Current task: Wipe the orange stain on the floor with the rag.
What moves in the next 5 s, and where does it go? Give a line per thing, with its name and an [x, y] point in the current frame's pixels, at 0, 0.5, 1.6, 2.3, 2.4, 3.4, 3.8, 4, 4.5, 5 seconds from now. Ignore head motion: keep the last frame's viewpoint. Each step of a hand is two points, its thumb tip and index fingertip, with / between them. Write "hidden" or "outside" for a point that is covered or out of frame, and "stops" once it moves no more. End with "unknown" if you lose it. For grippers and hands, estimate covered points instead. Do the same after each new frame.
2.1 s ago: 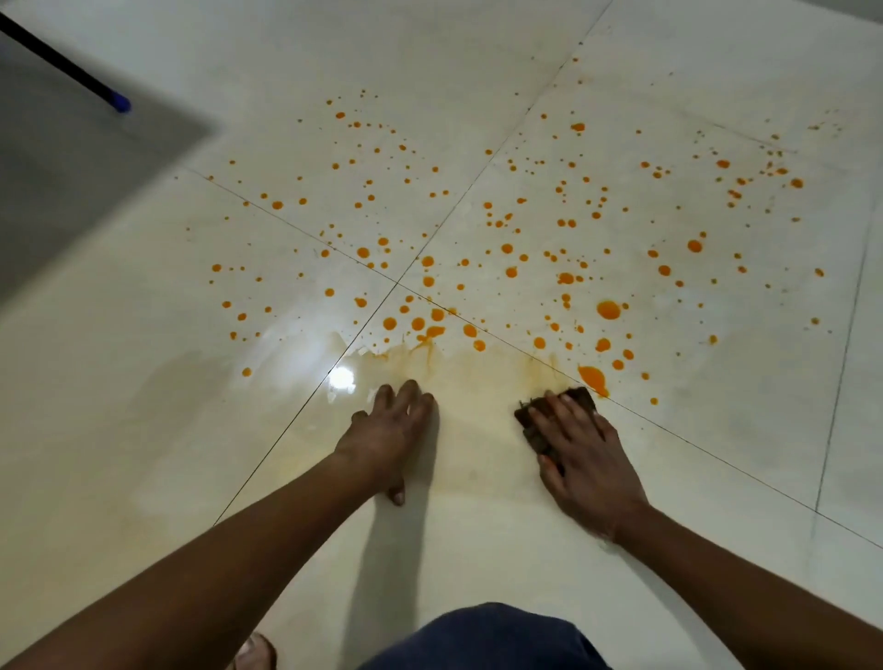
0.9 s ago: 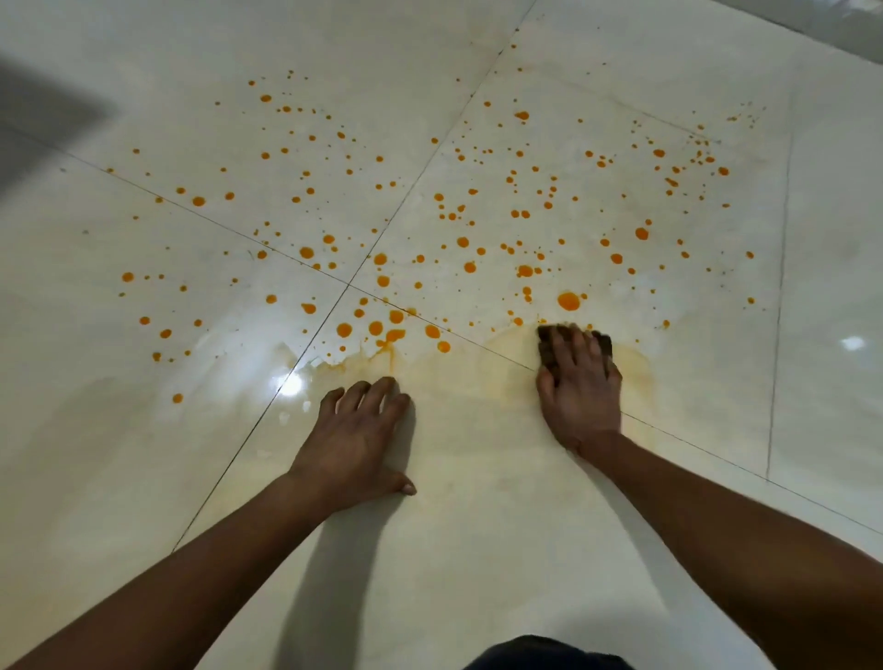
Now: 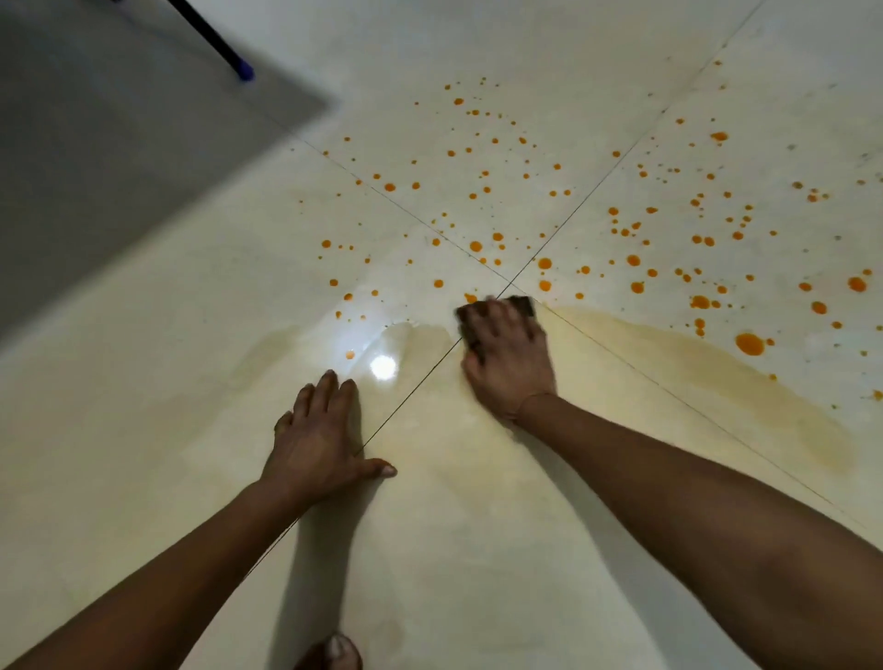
dark brown rag: [494, 319] [385, 372] [336, 262] [295, 254] [293, 242] [213, 362] [494, 308] [601, 345] [766, 345] [681, 383]
left hand: [400, 471]/[347, 378] [307, 464]/[244, 367] [311, 470]/[235, 358] [300, 454]/[241, 360] [312, 466]/[236, 360] [150, 504]/[87, 416] [384, 456]/[388, 335] [484, 460]/[502, 344] [564, 482]/[549, 355] [561, 456]/[538, 358]
right hand: [474, 353]/[476, 313] [383, 419]/[365, 376] [327, 290]/[315, 259] [291, 282]/[279, 257] [282, 266]/[274, 242] [223, 399]/[202, 373] [478, 342]/[477, 307] [580, 378]/[581, 341] [717, 352]/[744, 326] [681, 394]/[662, 371]

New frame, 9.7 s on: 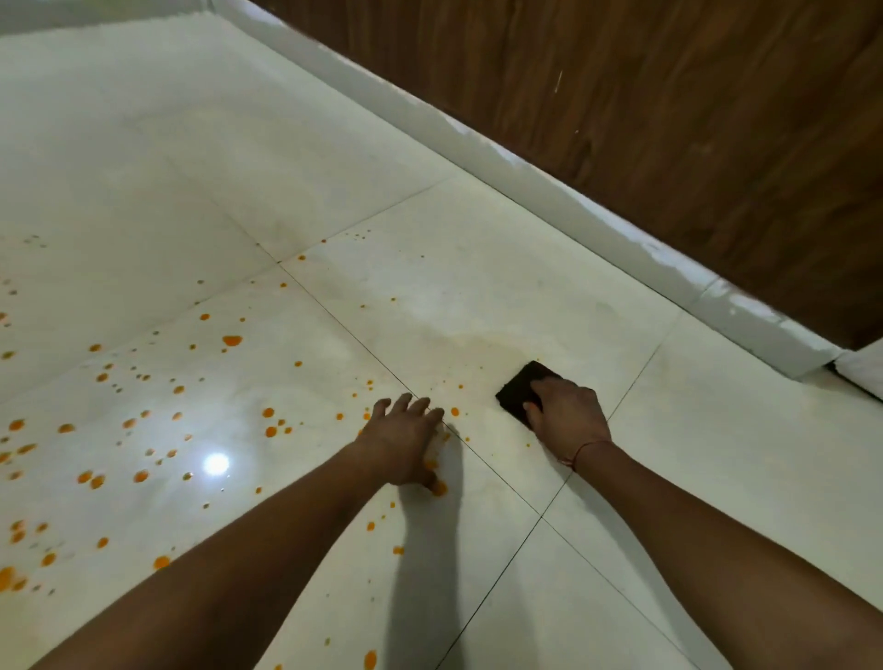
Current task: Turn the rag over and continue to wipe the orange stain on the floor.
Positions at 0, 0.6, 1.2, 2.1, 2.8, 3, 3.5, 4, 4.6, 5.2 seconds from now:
dark brown rag: [527, 392] [468, 384] [493, 395] [342, 473] [348, 508] [332, 653] outside [104, 660] outside [231, 598]
left hand: [442, 488]/[440, 404] [414, 506]/[425, 401] [419, 496]/[405, 404] [292, 565]/[281, 463] [240, 548]/[257, 505] [221, 581]/[235, 531] outside outside outside [137, 599]/[151, 546]
right hand: [526, 402]/[534, 392] [466, 407]/[467, 375] [483, 412]/[495, 383] [340, 516]/[344, 463] [344, 555]/[350, 497] outside/[314, 644] outside outside/[101, 644] outside [247, 654]/[222, 589]

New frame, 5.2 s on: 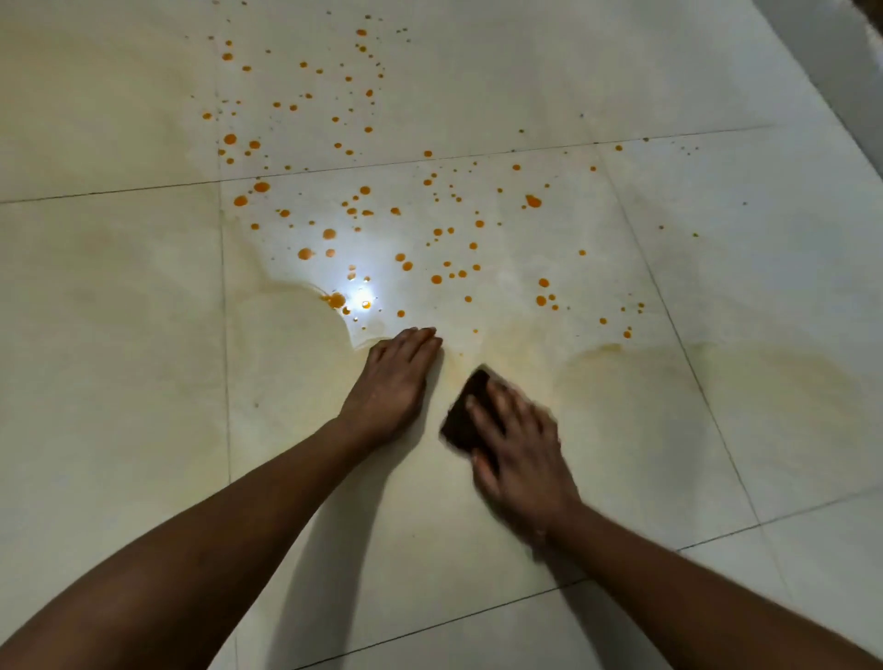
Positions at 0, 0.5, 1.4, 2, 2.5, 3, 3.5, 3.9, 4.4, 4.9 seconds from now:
dark brown rag: [477, 412] [473, 349] [586, 309] [643, 342] [712, 341] [718, 269] [613, 216] [519, 245] [445, 340] [407, 346]
left hand: [417, 370]/[433, 337] [412, 375]/[428, 335] [536, 352]/[538, 319] [566, 394]/[569, 306] [553, 383]/[581, 299] [609, 357]/[611, 277] [517, 359]/[496, 285] [481, 387]/[443, 315] [397, 417]/[320, 332] [324, 399]/[285, 303]
right hand: [476, 458]/[472, 401] [474, 384]/[473, 337] [575, 331]/[588, 300] [650, 372]/[630, 330] [709, 369]/[711, 332] [713, 291]/[722, 267] [604, 242]/[613, 213] [521, 277]/[519, 242] [463, 375]/[437, 333] [433, 373]/[399, 339]

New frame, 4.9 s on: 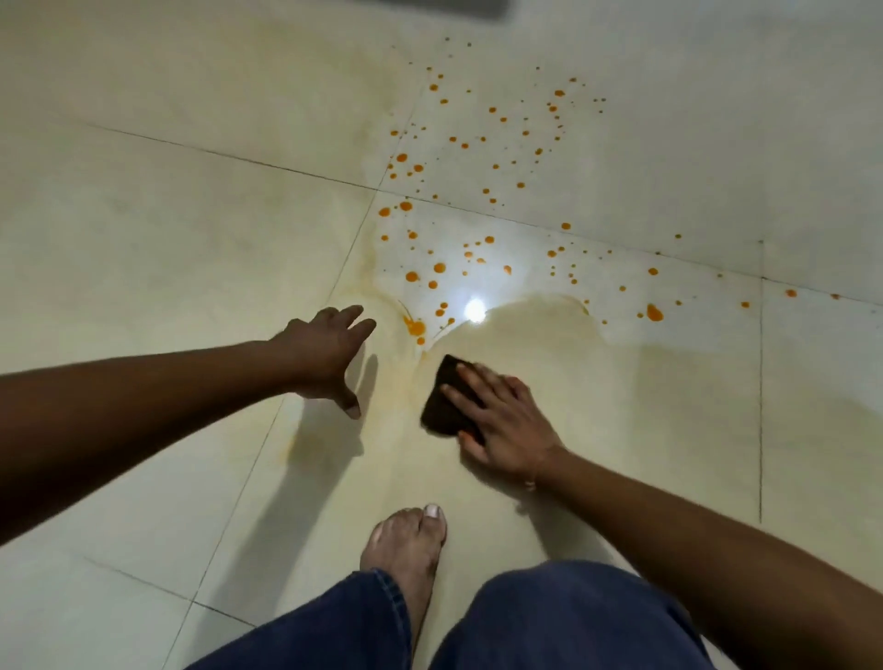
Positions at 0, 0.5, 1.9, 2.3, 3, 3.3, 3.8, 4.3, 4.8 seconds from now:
dark brown rag: [455, 398] [443, 263] [269, 359] [322, 264] [292, 242] [264, 286] [334, 225] [411, 253] [447, 194]
left hand: [358, 413]/[369, 316] [354, 330]/[345, 303] [211, 397]/[209, 377] [246, 309]/[242, 292] [223, 306]/[225, 290] [224, 309]/[224, 292] [239, 296]/[232, 286] [353, 221]/[346, 207] [354, 223]/[345, 208]
right hand: [465, 435]/[452, 388] [437, 293]/[440, 260] [289, 384]/[266, 356] [331, 292]/[317, 257] [296, 271]/[294, 243] [278, 305]/[262, 282] [340, 250]/[334, 218] [422, 279]/[407, 245] [442, 212]/[449, 187]

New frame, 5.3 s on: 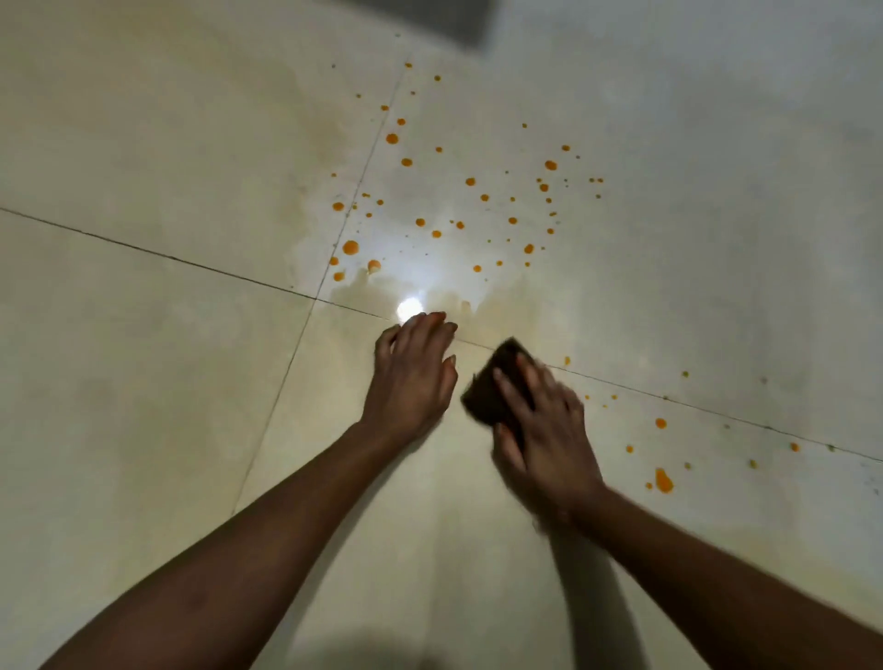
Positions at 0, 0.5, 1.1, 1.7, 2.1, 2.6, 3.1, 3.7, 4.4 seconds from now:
dark brown rag: [499, 384] [552, 376] [652, 341] [625, 483] [610, 525] [831, 540] outside [728, 413] [582, 301]
left hand: [442, 364]/[445, 334] [448, 364]/[445, 337] [570, 399]/[568, 360] [598, 419]/[567, 354] [603, 455]/[596, 342] [688, 495]/[727, 379] [691, 500]/[725, 369] [704, 491]/[702, 369] [416, 448]/[425, 355]
right hand: [500, 429]/[500, 372] [547, 410]/[555, 361] [650, 376]/[649, 329] [618, 533]/[616, 467] [608, 583]/[596, 512] [810, 568]/[831, 536] [872, 511]/outside [714, 445]/[725, 399] [573, 342]/[579, 300]

